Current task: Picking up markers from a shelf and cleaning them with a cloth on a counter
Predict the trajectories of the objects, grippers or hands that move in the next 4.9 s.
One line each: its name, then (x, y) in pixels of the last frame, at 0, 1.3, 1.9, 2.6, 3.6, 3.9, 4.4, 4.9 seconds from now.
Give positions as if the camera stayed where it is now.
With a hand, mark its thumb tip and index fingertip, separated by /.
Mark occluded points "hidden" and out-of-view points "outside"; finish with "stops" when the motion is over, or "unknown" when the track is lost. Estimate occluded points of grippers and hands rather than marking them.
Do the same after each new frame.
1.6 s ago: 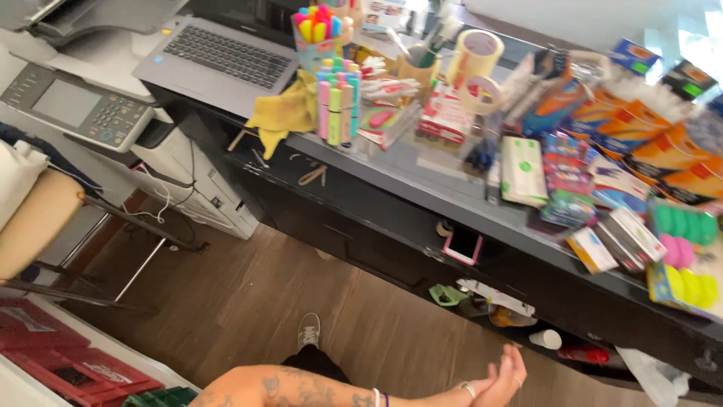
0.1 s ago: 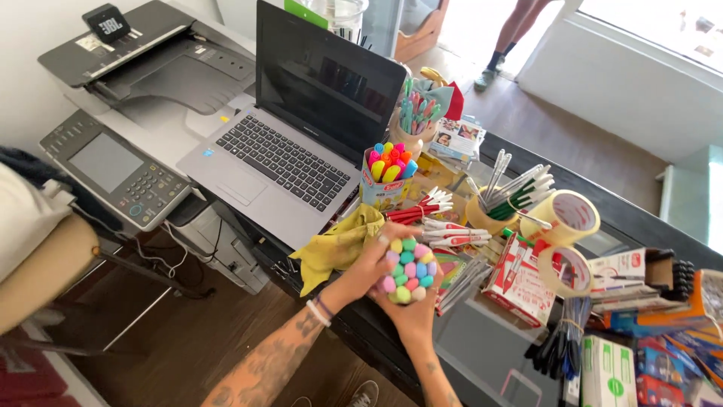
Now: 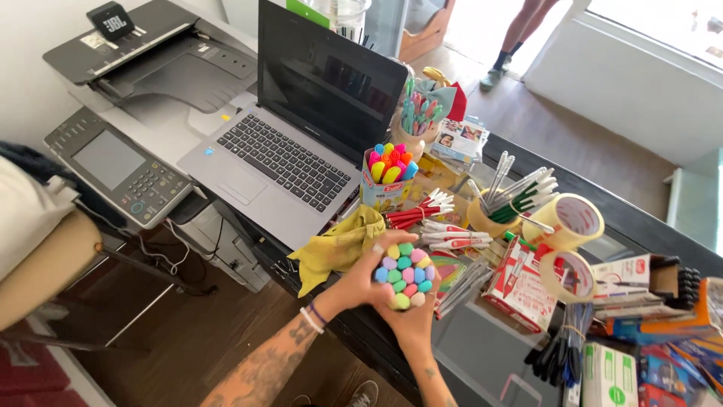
bunch of pastel highlighters: (406, 277) (407, 256) (382, 311) (415, 298) (460, 330) (461, 329) (461, 332) (461, 335)
beige highlighter: hidden (408, 262) (372, 320) (423, 328) (469, 366) stops
thin beige rubber band: hidden (412, 255) (385, 310) (420, 335) hidden hidden hidden hidden
left hand: (399, 290)/(414, 239) (404, 271)/(413, 249) (367, 316)/(407, 308) (417, 341)/(425, 295) (446, 360)/(464, 306) (444, 361)/(462, 306) (444, 361)/(466, 304) (459, 366)/(497, 315)
right hand: (374, 296)/(426, 264) (420, 284)/(444, 255) (419, 351)/(446, 303) (412, 341)/(455, 303) (423, 351)/(487, 327) (426, 353)/(489, 330) (425, 356)/(490, 334) (445, 380)/(473, 368)

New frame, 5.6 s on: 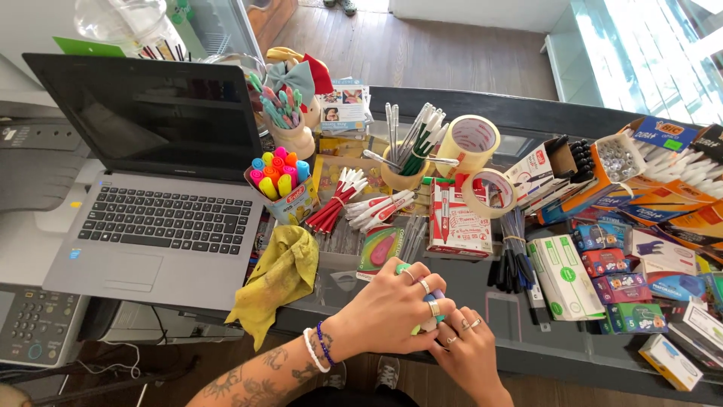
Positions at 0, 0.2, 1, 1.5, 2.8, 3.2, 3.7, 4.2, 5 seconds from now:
bunch of pastel highlighters: (424, 303) (426, 305) (416, 297) (398, 300) (420, 306) (423, 306) hidden hidden (427, 320)
thin beige rubber band: hidden hidden hidden hidden hidden (455, 334) (420, 299) (412, 309) (388, 326)
left hand: (439, 327)/(442, 307) (440, 328)/(434, 308) (435, 320)/(429, 298) (415, 313)/(418, 288) (433, 326)/(438, 310) (435, 322)/(435, 311) (436, 328)/(436, 321) (442, 339)/(452, 321) (445, 330)/(445, 335)
right hand: (425, 329)/(446, 339) (430, 330)/(438, 334) (425, 319)/(443, 326) (397, 325)/(410, 294) (435, 327)/(426, 310) (470, 322)/(467, 309) (403, 329)/(439, 224) (407, 350)/(412, 229) (413, 327)/(432, 245)

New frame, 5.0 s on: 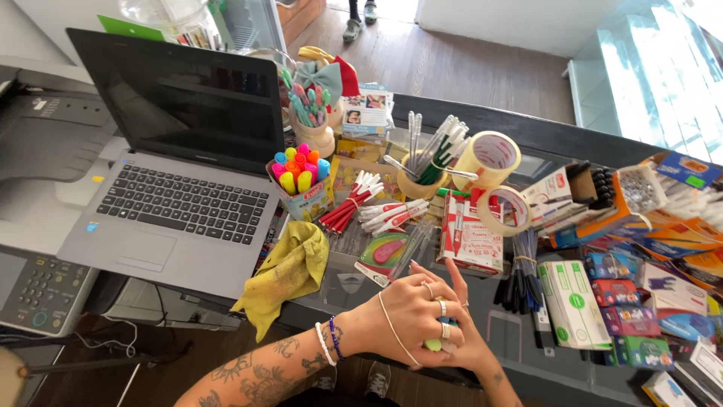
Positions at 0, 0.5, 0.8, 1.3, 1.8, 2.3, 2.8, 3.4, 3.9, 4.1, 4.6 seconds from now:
bunch of pastel highlighters: (434, 330) (429, 335) (433, 321) (470, 325) (479, 322) (466, 317) (461, 322) (451, 305) (452, 298) stops
beige highlighter: hidden hidden (448, 338) (488, 357) (495, 340) (468, 343) (471, 350) (464, 331) (479, 330) (480, 330) (483, 323)
left hand: (452, 343)/(451, 347) (455, 351)/(456, 344) (457, 351)/(441, 309) (468, 373)/(462, 274) (481, 313)/(465, 281) (458, 310)/(435, 265) (475, 352)/(434, 283) (462, 320)/(445, 273) (481, 376)/(478, 335) (480, 380)/(483, 353) (486, 392)/(485, 342)
right hand: (420, 336)/(445, 257) (421, 345)/(410, 281) (430, 346)/(421, 282) (447, 352)/(464, 290) (466, 325)/(489, 282) (464, 311)/(505, 281) (461, 314)/(472, 289) (469, 293)/(487, 277) (526, 299)/(527, 288) (537, 271)/(539, 260) (503, 235)/(503, 222)

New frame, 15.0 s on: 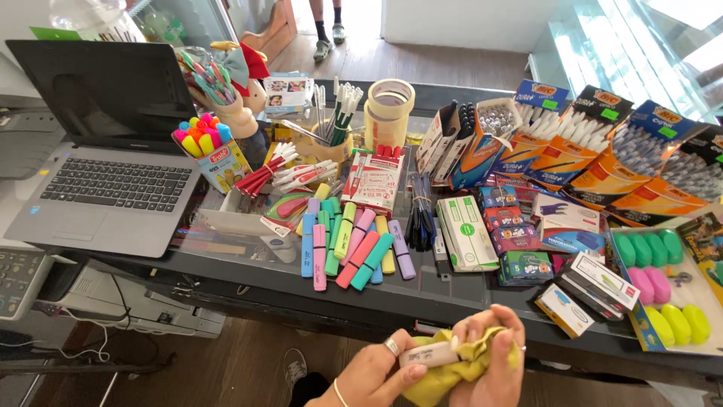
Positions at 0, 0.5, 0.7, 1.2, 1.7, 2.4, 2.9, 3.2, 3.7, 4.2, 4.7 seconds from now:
yellow cleaning cloth: (458, 365) (432, 360) (401, 370) (347, 359) (376, 350) (375, 329) (339, 297) (331, 307) (304, 329) (302, 325) (349, 344)
beige highlighter: (432, 355) (453, 340) (399, 341) (310, 308) (237, 240) (213, 220) stops
blue highlighter: (307, 245) (307, 245) (307, 245) (307, 245) (307, 245) (306, 241) (348, 282) (336, 277) (296, 275) (238, 249) (234, 236)
left hand: (425, 369)/(423, 352) (424, 376)/(411, 343) (398, 340)/(398, 319) (314, 295)/(324, 284) (258, 240)/(247, 218) (313, 258)/(298, 271) (338, 312)/(342, 280) (325, 301)/(313, 292) (293, 257)/(290, 264) (251, 256)/(252, 259) (233, 243)/(226, 226)
right hand: (499, 338)/(489, 312) (448, 338)/(441, 336) (394, 345)/(392, 337) (331, 357)/(330, 360) (377, 337)/(368, 342) (379, 324)/(375, 316) (343, 264)/(341, 266) (330, 281)/(329, 279) (306, 312)/(306, 308) (302, 309)/(321, 330) (345, 325)/(353, 345)

